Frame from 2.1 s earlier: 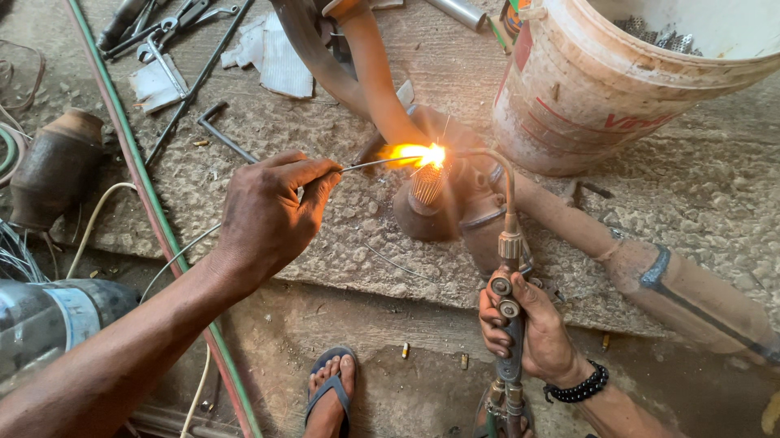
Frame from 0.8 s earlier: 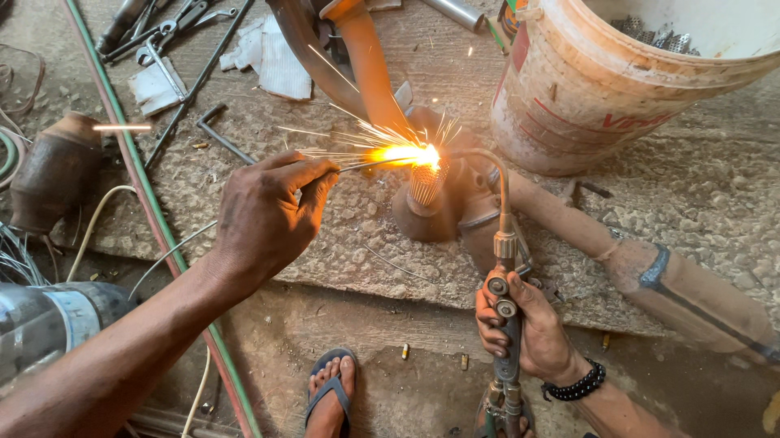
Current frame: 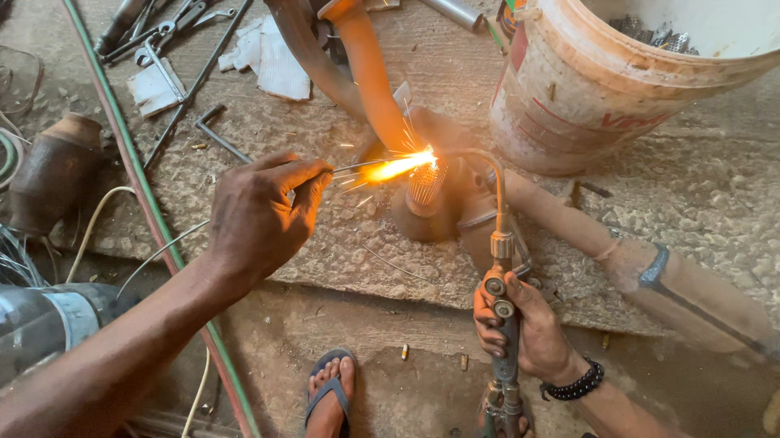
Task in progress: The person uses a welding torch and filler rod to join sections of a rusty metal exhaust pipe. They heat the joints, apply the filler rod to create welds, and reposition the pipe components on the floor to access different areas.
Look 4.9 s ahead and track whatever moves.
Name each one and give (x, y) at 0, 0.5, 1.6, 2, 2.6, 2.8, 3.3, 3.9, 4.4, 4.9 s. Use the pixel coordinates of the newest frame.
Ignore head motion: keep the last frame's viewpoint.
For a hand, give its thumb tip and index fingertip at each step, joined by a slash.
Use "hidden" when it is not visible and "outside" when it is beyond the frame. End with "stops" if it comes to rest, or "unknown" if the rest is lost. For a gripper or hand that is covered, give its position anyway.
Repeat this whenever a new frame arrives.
gas welding torch: (502, 280) (508, 278) (504, 278) (525, 284) (518, 296) (517, 295) (516, 293) stops
thin curved filler rod: (290, 192) (289, 187) (305, 187) (308, 192) (308, 199) (308, 199) (308, 199) (308, 196) stops
left hand: (320, 176)/(330, 171) (322, 168)/(330, 160) (335, 171)/(346, 163) (346, 174)/(351, 165) (346, 182)/(352, 173) (344, 182)/(352, 173) (346, 183)/(351, 173) (345, 179)/(352, 178) (349, 179)/(354, 170) (347, 178)/(356, 176)
right hand: (507, 276)/(497, 304) (515, 273)/(503, 303) (509, 275)/(494, 295) (532, 283)/(505, 296) (518, 293)/(505, 318) (518, 294)/(501, 312) (516, 292)/(504, 310) (516, 289)/(502, 310) (513, 289)/(499, 306) (513, 290)/(498, 304)

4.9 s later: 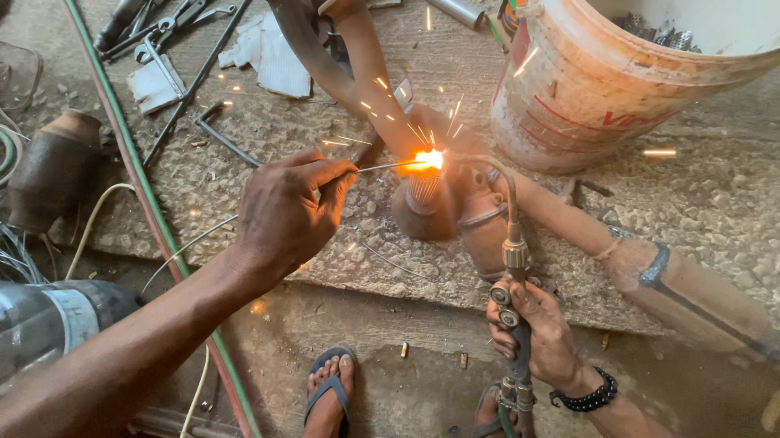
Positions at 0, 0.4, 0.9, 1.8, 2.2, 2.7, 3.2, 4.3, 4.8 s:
gas welding torch: (513, 287) (513, 287) (512, 285) (591, 265) (645, 277) (641, 300) (626, 297) (628, 295) (614, 287)
thin curved filler rod: (314, 190) (316, 189) (320, 185) (273, 167) (249, 222) (271, 264) stops
left hand: (348, 174)/(357, 172) (350, 173)/(356, 172) (351, 168)/(355, 172) (301, 149)/(310, 141) (255, 214)/(262, 220) (423, 223)/(390, 183) (440, 196)/(414, 172) (435, 199)/(411, 157) (436, 184)/(415, 137)
right hand: (514, 288)/(499, 301) (515, 286)/(499, 303) (513, 285)/(500, 297) (602, 270)/(567, 285) (651, 292)/(608, 293) (645, 296)/(603, 319) (633, 297)/(586, 315) (639, 296)/(597, 316) (623, 295)/(594, 301)

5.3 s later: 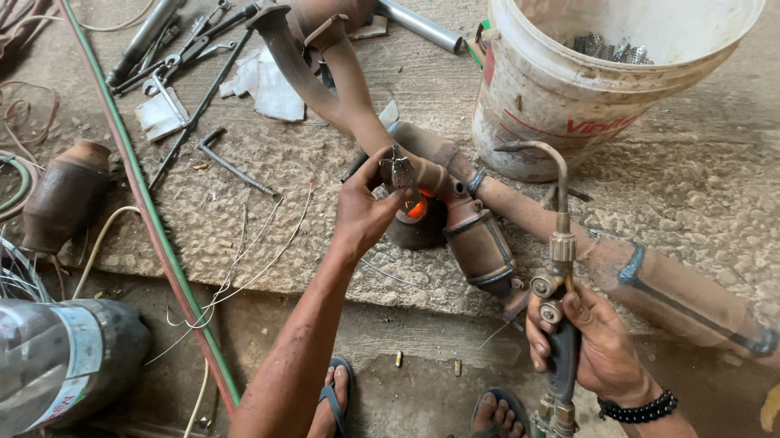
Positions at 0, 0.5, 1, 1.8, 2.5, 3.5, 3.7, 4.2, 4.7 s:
gas welding torch: (559, 285) (534, 288) (481, 289) (507, 257) (483, 271) (469, 274) stops
thin curved filler rod: (263, 273) (263, 273) (262, 269) (239, 253) (205, 215) (213, 222) stops
left hand: (412, 190)/(394, 146) (391, 199)/(358, 140) (279, 277)/(271, 254) (239, 252)/(242, 250) (225, 219)/(228, 204) (255, 208)/(261, 203) stops
right hand: (567, 298)/(539, 294) (532, 302)/(516, 304) (478, 286)/(453, 288) (508, 262)/(482, 255) (489, 271)/(472, 284) (469, 272)/(454, 284) (467, 272)/(451, 283) (465, 277)/(452, 284) (464, 279)/(452, 285)

